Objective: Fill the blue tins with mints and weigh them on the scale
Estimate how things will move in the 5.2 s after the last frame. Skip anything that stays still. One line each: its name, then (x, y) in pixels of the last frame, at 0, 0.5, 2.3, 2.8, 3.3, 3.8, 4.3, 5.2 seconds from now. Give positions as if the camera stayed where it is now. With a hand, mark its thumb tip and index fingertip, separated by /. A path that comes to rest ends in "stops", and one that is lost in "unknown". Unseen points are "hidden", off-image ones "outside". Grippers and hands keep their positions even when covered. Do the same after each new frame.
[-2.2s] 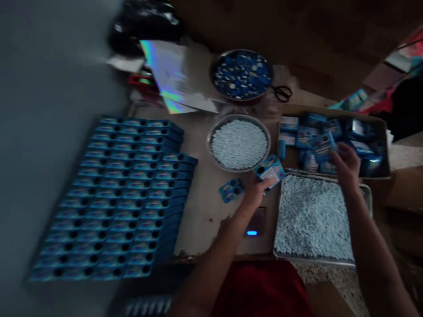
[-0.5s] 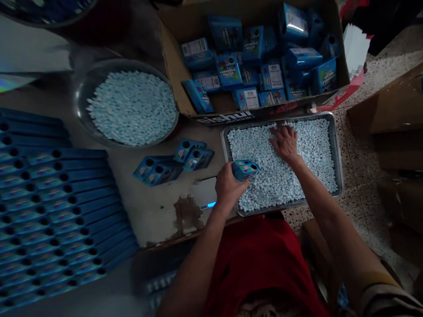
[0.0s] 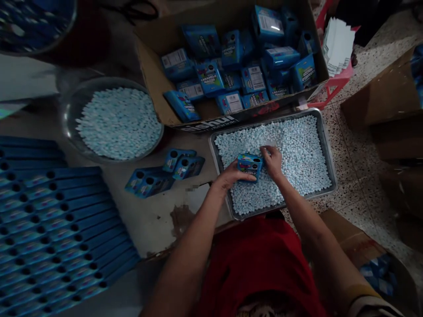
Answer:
blue mint tin: (249, 170) (257, 171) (247, 175) (248, 180) (242, 168) (251, 180) (255, 184) (232, 179)
blue mint tin: (250, 160) (257, 161) (247, 164) (248, 169) (243, 158) (255, 167) (257, 173) (234, 167)
left hand: (259, 178)/(256, 165) (262, 178)/(251, 158) (248, 174)/(242, 159) (253, 182)/(246, 164) (247, 177)/(241, 153) (256, 186)/(255, 161) (257, 184)/(252, 165) (243, 186)/(233, 163)
right hand: (263, 147)/(261, 149) (296, 151)/(287, 153) (288, 162)/(278, 161) (275, 165)/(257, 164) (286, 151)/(289, 144) (284, 147)/(278, 152) (288, 155)/(272, 155) (256, 154)/(260, 151)

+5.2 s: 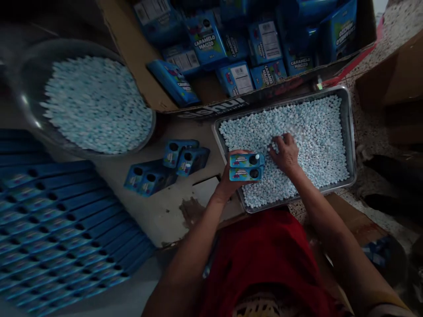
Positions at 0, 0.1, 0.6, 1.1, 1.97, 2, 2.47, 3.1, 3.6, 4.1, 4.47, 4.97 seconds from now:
blue mint tin: (245, 174) (246, 174) (259, 175) (261, 166) (257, 184) (253, 185) (165, 215) hidden hidden (139, 207) stops
blue mint tin: (247, 160) (246, 161) (259, 163) (259, 154) (252, 170) (247, 171) (151, 213) hidden hidden (125, 202) stops
blue mint tin: (172, 83) (172, 83) (172, 83) (172, 83) (172, 83) (172, 83) (172, 83) (172, 83) (190, 88) (202, 151) (234, 164) (269, 188)
blue mint tin: (235, 79) (235, 79) (235, 79) (235, 79) (235, 79) (235, 79) (235, 79) (235, 79) (233, 84) (277, 148) (271, 178) (268, 200)
left hand: (257, 182)/(244, 155) (257, 182)/(243, 155) (264, 180)/(258, 159) (272, 174)/(256, 149) (256, 192)/(244, 167) (251, 192)/(241, 169) (170, 217)/(141, 215) (80, 118)/(47, 96) (197, 95)/(191, 82) (213, 154)/(192, 138) (247, 167)/(236, 149) (258, 217)/(266, 176)
right hand: (268, 144)/(272, 140) (273, 146)/(277, 147) (297, 145)/(287, 164) (308, 137)/(298, 146) (249, 192)/(248, 168) (246, 193)/(244, 169) (240, 168)/(237, 154) (250, 99)/(243, 64) (249, 99)/(235, 72) (288, 151)/(288, 147) (274, 168)/(274, 170) unknown

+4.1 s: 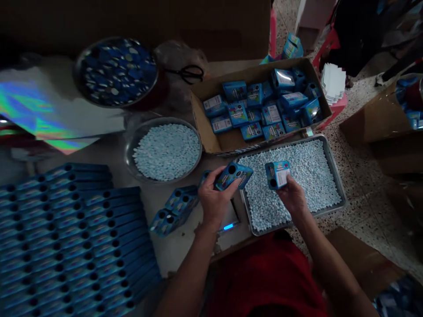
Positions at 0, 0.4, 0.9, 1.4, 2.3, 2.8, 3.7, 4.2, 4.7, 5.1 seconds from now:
blue mint tin: (233, 176) (250, 184) (272, 201) (267, 203) (277, 186) (270, 181) (270, 178) (270, 173) (275, 184) (271, 179)
blue mint tin: (278, 174) (275, 198) (273, 213) (269, 213) (275, 196) (271, 191) (272, 186) (269, 180) (276, 193) (273, 187)
left hand: (238, 178)/(227, 169) (258, 187)/(250, 176) (266, 222)/(271, 196) (272, 218)/(262, 197) (275, 204)/(278, 181) (276, 197)/(272, 179) (279, 190)/(273, 172) (269, 191)/(269, 170) (279, 200)/(278, 179) (274, 187)/(274, 174)
right hand: (285, 176)/(285, 173) (277, 190)/(277, 192) unknown

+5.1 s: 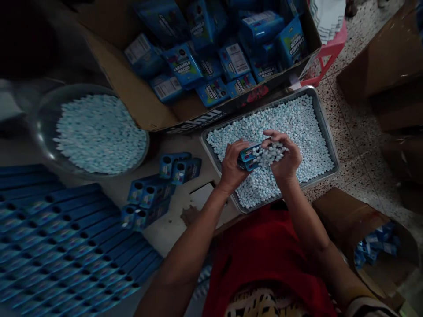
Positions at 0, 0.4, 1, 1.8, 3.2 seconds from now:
blue mint tin: (251, 153) (244, 150) (224, 153) (233, 156) (232, 164)
blue mint tin: (252, 163) (246, 161) (230, 164) (237, 164) (237, 174)
left hand: (254, 162)/(250, 147) (258, 164)/(245, 145) (238, 168)/(220, 149) (241, 169)/(230, 152) (244, 179)/(228, 161)
right hand: (289, 134)/(274, 143) (285, 130)/(262, 139) (247, 186)/(243, 175) (268, 132)/(254, 151) (274, 141)/(270, 149)

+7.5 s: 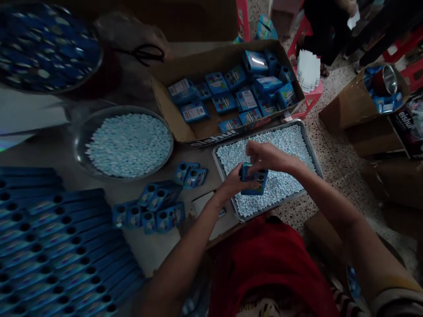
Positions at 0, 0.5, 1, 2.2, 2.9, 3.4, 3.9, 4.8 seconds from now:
blue mint tin: (254, 173) (247, 167) (275, 170) (258, 166) (266, 159) (254, 166) (255, 168) (244, 170)
blue mint tin: (253, 182) (244, 177) (269, 181) (258, 175) (264, 167) (255, 175) (256, 178) (247, 179)
left hand: (258, 185)/(251, 170) (248, 181)/(245, 160) (270, 186)/(272, 168) (265, 179)/(256, 162) (264, 177)/(264, 157) (259, 180)/(251, 163) (258, 180)/(250, 163) (249, 184)/(242, 168)
right hand: (252, 170)/(252, 156) (283, 173)/(287, 167) unknown

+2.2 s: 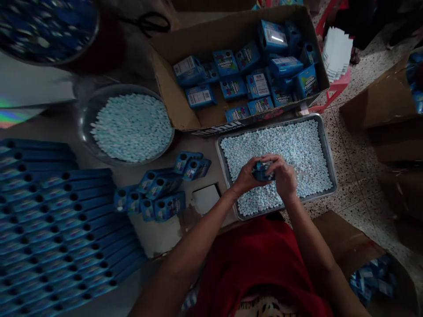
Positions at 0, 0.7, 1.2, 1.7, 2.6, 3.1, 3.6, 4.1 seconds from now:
blue mint tin: (263, 166) (274, 159) (259, 165) (260, 168) (248, 169) (249, 166) (248, 171) (247, 175)
blue mint tin: (263, 175) (271, 166) (260, 175) (260, 178) (250, 178) (252, 174) (252, 181) (249, 183)
left hand: (270, 181)/(262, 160) (269, 178)/(272, 154) (263, 181)/(256, 160) (262, 181)/(255, 161) (252, 184)/(246, 165) (258, 179)/(251, 162) (257, 187)/(246, 167) (253, 189)/(244, 172)
right hand: (285, 165)/(270, 176) (284, 151)/(279, 148) (298, 156)/(291, 158) (286, 159)/(268, 165) (280, 154)/(276, 159) (284, 162)/(267, 156) (266, 160)/(270, 147) (268, 162)/(265, 167)

